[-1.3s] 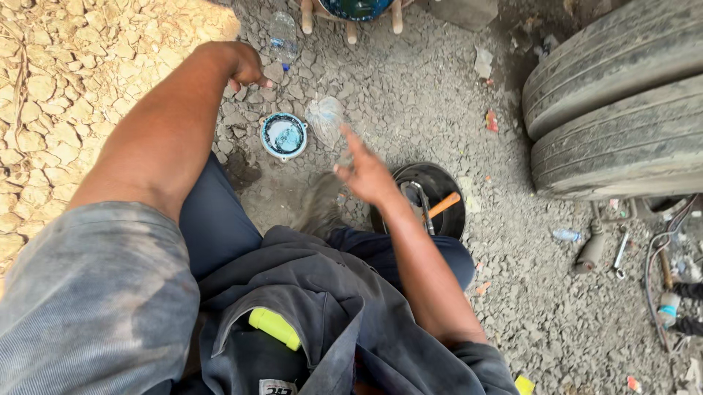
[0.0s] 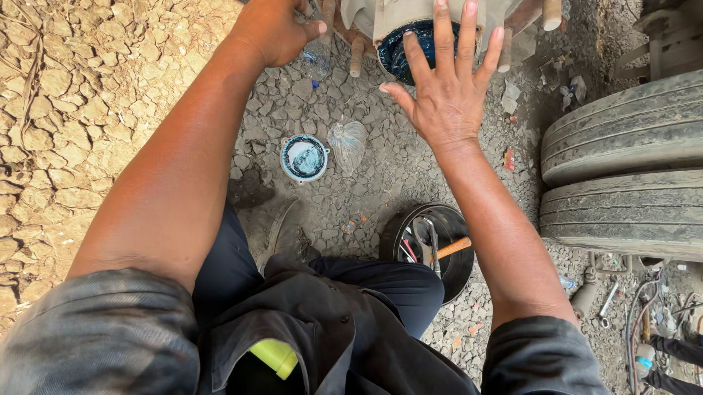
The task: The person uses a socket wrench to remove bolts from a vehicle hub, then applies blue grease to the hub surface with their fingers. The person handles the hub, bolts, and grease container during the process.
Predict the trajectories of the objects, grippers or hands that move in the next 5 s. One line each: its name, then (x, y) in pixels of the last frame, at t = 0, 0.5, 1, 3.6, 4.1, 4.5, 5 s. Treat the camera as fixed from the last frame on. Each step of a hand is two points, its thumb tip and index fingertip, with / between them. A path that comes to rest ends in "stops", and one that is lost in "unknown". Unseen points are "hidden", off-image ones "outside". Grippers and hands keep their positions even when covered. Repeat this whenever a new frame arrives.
left hand: (323, 29)/(301, 16) (322, 37)/(299, 20) (319, 44)/(299, 24) unknown
right hand: (394, 95)/(418, 46) (402, 84)/(426, 45) (420, 83)/(454, 45) (340, 178)/(348, 150) (342, 193)/(345, 165) (354, 204)/(354, 179) (378, 172)/(408, 147)

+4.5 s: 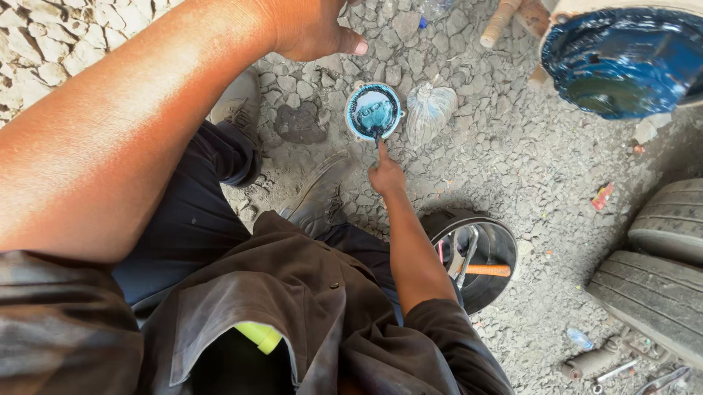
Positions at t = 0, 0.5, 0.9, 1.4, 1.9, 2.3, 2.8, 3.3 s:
right hand: (375, 169)/(385, 139) (422, 164)/(473, 145) (535, 138)/(640, 109) (538, 101)/(635, 94) (499, 89)/(658, 67) (485, 96)/(626, 54) (478, 99)/(617, 58) (482, 99)/(607, 53)

